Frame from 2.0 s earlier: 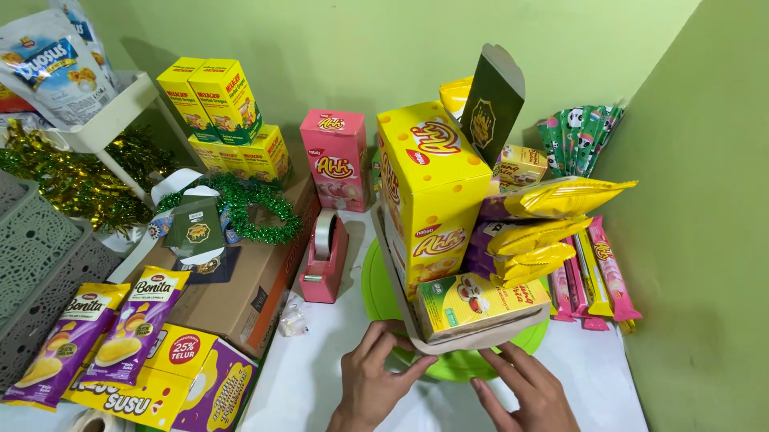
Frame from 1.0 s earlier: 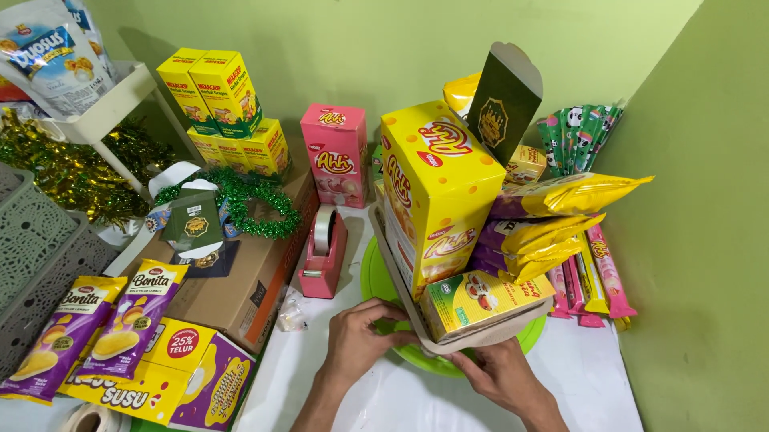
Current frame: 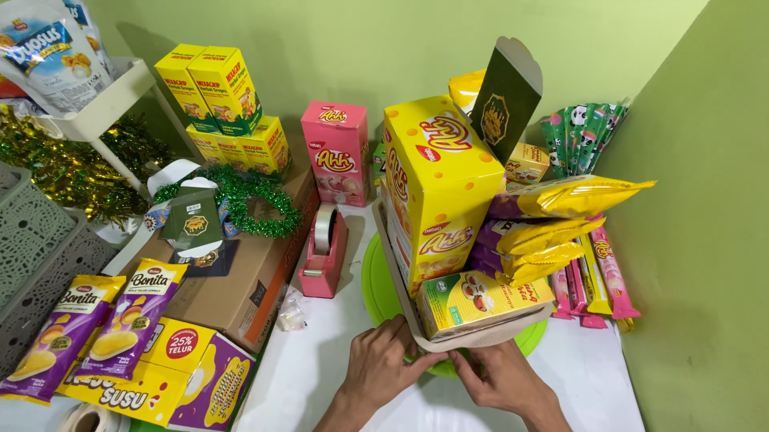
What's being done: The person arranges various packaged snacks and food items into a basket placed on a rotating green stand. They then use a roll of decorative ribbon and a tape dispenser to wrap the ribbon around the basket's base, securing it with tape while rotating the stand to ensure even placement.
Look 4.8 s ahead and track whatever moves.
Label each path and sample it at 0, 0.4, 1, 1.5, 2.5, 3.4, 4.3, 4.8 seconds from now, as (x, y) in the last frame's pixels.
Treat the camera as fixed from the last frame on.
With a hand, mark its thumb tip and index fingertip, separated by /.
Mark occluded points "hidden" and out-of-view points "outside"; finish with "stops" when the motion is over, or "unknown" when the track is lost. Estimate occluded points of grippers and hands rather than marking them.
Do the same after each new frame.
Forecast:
basket filled with snacks: (469, 246) (470, 246) (464, 245) (465, 243) (469, 231) (485, 229) stops
left hand: (442, 352)/(415, 338) (431, 359)/(406, 342) (387, 313)/(372, 320) (385, 321)/(388, 308) (399, 336)/(391, 293) (406, 341)/(367, 299) (436, 349)/(434, 333) (453, 343)/(455, 324)
right hand: (460, 362)/(458, 364) (453, 358)/(455, 363) (449, 360)/(447, 361) (442, 351)/(441, 351) (424, 324)/(422, 318) (493, 373)/(486, 362) (517, 336)/(519, 325) (510, 332)/(513, 324)

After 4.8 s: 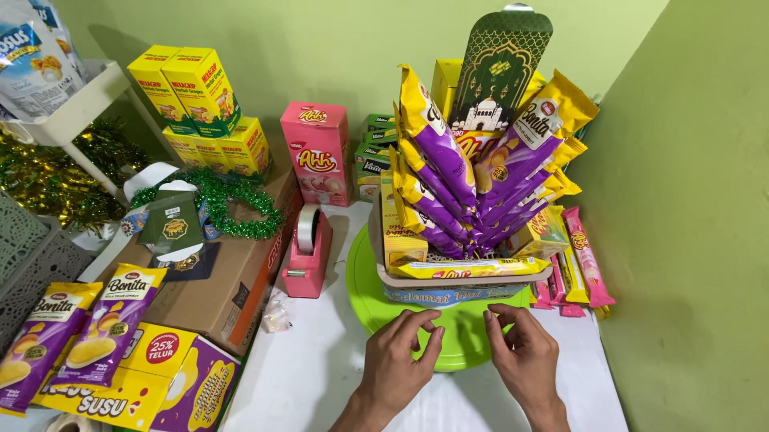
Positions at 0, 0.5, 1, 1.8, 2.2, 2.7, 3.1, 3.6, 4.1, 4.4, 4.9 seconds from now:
left hand: (436, 333)/(437, 315) (434, 337)/(436, 329) (416, 345)/(419, 338) (437, 306)/(438, 289) (446, 298)/(442, 296) (445, 302)/(445, 297) (443, 301)/(443, 293) (442, 301)/(441, 294) (436, 299)/(429, 294) (436, 299)/(431, 284) (435, 298)/(435, 284)
right hand: (490, 321)/(492, 313) (490, 321)/(492, 322) (479, 353)/(480, 356) (473, 311)/(474, 302) (469, 312)/(471, 303) (467, 311)/(469, 299) (465, 309)/(467, 300) (460, 308)/(462, 298) (461, 304)/(465, 298) stops

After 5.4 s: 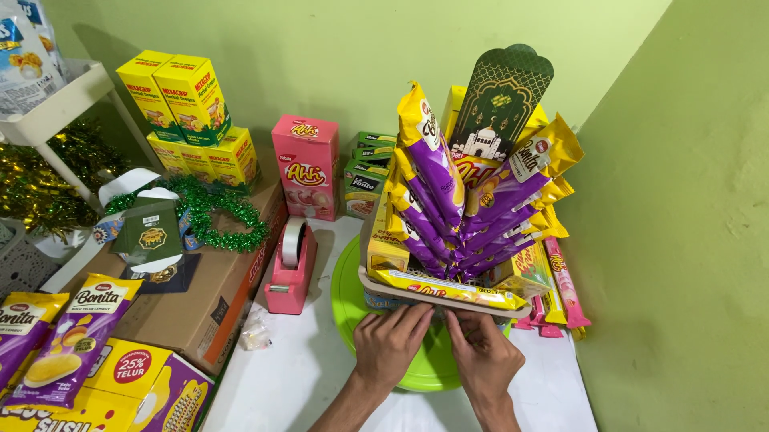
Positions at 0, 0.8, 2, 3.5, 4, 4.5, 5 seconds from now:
basket filled with snacks: (457, 236) (457, 239) (457, 240) (467, 254) (463, 250) (461, 249) (454, 252)
blue lettered decorative ribbon: (437, 313) (442, 317) (434, 315) (395, 290) (395, 290) hidden hidden
left hand: (421, 313)/(425, 304) (423, 311)/(426, 304) (422, 320)/(376, 271) (332, 337)/(324, 309) (484, 401)/(489, 375) (473, 375)/(459, 346) (463, 355)/(447, 352)
right hand: (453, 317)/(462, 319) (443, 312)/(533, 294) (438, 312)/(531, 303) (497, 349)/(502, 343) (513, 332)/(511, 327) (494, 359)/(493, 353) (481, 367)/(482, 361)

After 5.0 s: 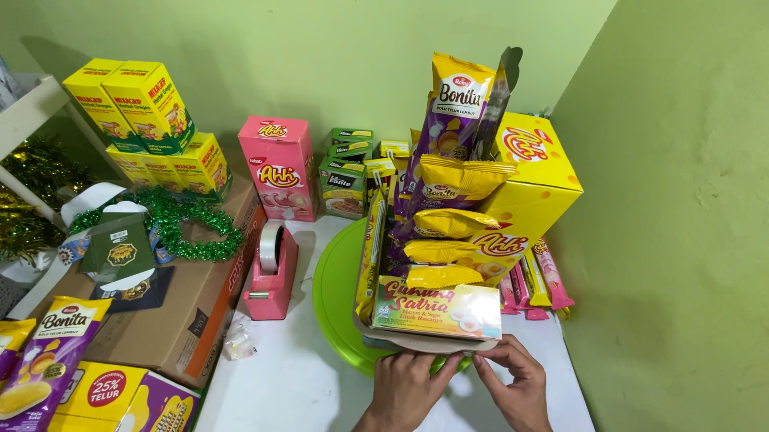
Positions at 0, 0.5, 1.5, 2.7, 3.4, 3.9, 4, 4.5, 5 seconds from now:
left hand: (455, 355)/(438, 353) (457, 347)/(439, 346) (468, 351)/(453, 344) (471, 346)/(445, 341) (468, 355)/(455, 339) (466, 352)/(450, 334) stops
right hand: (475, 364)/(475, 358) (507, 353)/(512, 332) (461, 392)/(486, 343) (466, 370)/(486, 333) (463, 383)/(493, 341) (490, 356)/(497, 327) (485, 355)/(493, 330) (483, 345)/(475, 329) (497, 347)/(498, 318)

